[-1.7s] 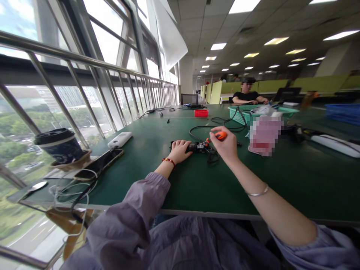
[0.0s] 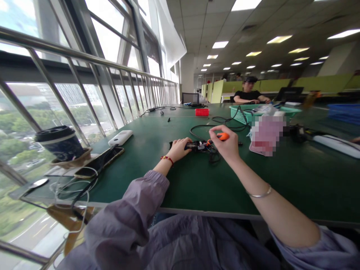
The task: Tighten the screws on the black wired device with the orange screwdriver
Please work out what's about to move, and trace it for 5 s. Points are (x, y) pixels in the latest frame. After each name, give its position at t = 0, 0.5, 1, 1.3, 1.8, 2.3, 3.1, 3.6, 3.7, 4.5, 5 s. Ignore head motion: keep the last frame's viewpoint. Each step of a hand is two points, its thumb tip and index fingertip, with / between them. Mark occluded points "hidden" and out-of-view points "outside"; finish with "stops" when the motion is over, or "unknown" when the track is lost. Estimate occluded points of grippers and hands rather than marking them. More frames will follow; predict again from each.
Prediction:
orange screwdriver: (218, 138) (217, 138) (213, 130) (218, 137) (222, 136) (221, 137) (221, 137) (218, 134) (218, 132) (219, 132) (220, 136)
right hand: (211, 133)/(212, 131) (211, 135)/(214, 125) (209, 135)/(215, 126) (214, 135)/(215, 136) (220, 133)/(221, 137) (217, 132)/(218, 137) (216, 132)/(220, 128) (214, 134)/(219, 125) (213, 134)/(220, 124) (213, 133)/(220, 126) (213, 133)/(218, 130)

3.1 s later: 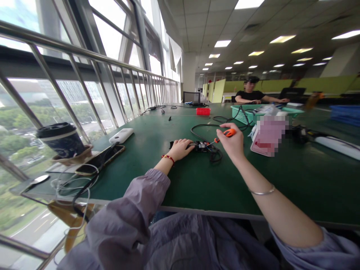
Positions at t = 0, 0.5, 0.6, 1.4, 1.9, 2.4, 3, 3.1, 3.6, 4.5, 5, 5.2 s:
orange screwdriver: (223, 137) (220, 133) (220, 131) (221, 132) (221, 136) (222, 137) (221, 135) (219, 137) (222, 136) (222, 137) (202, 151) (202, 150)
black wired device: (193, 146) (193, 146) (193, 146) (193, 146) (192, 146) (193, 145) (193, 146) (193, 145) (193, 146) (192, 146) (168, 142) (152, 140)
left hand: (194, 147)/(194, 144) (193, 148)/(193, 144) (193, 148)/(193, 144) (193, 149)/(193, 144) (193, 149)/(193, 143) (193, 149)/(193, 143) (193, 149)/(193, 143) (193, 149)/(193, 143) (193, 149)/(193, 143) (193, 149)/(192, 139) (172, 146)/(169, 140) (156, 143)/(152, 140)
right hand: (218, 131)/(222, 128) (216, 133)/(221, 125) (214, 133)/(222, 124) (215, 132)/(222, 125) (214, 132)/(219, 129) (215, 133)/(217, 131) (212, 135)/(220, 122) (211, 135)/(218, 127) (215, 132)/(218, 131) (215, 133)/(216, 135) (199, 155)/(195, 152) (199, 153)/(195, 150)

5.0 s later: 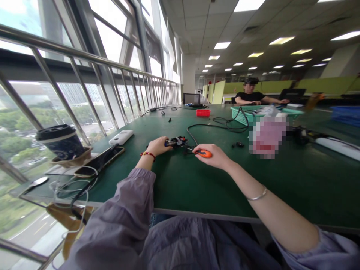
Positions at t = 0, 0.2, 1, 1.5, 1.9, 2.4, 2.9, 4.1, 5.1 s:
orange screwdriver: (201, 153) (202, 151) (204, 149) (220, 137) (216, 143) (215, 144) (215, 144) (208, 146) (208, 147)
black wired device: (168, 143) (152, 142) (132, 141) (181, 140) (194, 148) (196, 148) (197, 147) (194, 148) (194, 148)
left hand: (172, 148)/(169, 142) (156, 145)/(152, 142) (133, 140)/(133, 135) (180, 143)/(182, 138) (187, 143)/(188, 138) (146, 145)/(148, 144) (153, 145)/(155, 146) (193, 149)/(194, 150) (192, 146)/(199, 144)
right hand: (198, 157)/(195, 154) (198, 155)/(194, 152) (199, 152)/(196, 150) (212, 138)/(213, 135) (209, 148)/(209, 143) (210, 152)/(209, 143) (209, 154)/(210, 144) (202, 153)/(202, 147) (204, 154)/(203, 147)

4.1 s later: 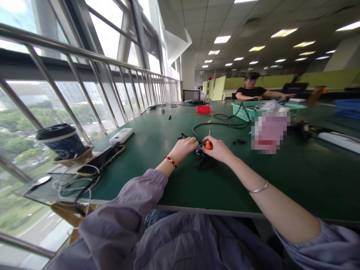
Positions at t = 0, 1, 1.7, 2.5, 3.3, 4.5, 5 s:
orange screwdriver: (209, 143) (209, 143) (208, 143) (208, 143) (214, 138) (221, 133) (219, 130)
left hand: (193, 146)/(194, 146) (192, 142)/(199, 140) (199, 148)/(202, 147) (197, 150)/(202, 149) (197, 152)/(197, 142) (199, 154)/(195, 145) (200, 152)/(197, 142)
right hand: (202, 149)/(203, 143) (205, 151)/(203, 144) (204, 151)/(202, 144) (204, 151)/(202, 144) (209, 141)/(208, 138) (218, 130)/(219, 129) (216, 130)/(222, 119)

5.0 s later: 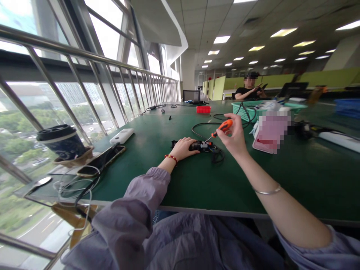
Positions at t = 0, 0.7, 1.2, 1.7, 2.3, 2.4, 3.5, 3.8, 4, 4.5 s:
right hand: (217, 130)/(223, 119) (215, 131)/(216, 128) (216, 131)/(219, 123) (215, 130)/(220, 121) (217, 129)/(218, 129) (215, 131)/(218, 124) (214, 130)/(215, 126) (215, 129)/(219, 123) (216, 130)/(221, 119) (215, 130)/(222, 117)

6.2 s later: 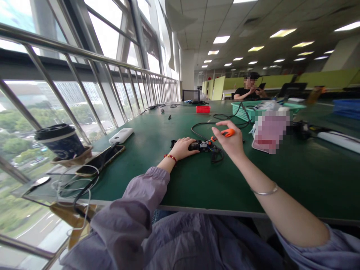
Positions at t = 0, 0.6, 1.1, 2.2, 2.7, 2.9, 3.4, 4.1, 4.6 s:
orange screwdriver: (221, 136) (218, 129) (218, 128) (218, 130) (219, 129) (223, 134) (225, 135) (225, 135) (221, 133)
right hand: (213, 130)/(217, 126) (213, 131)/(219, 121) (213, 131)/(220, 119) (213, 132)/(219, 121) (212, 132)/(221, 118) (216, 128)/(219, 129) (222, 130)/(222, 136) (219, 129)/(220, 133) (214, 130)/(215, 130)

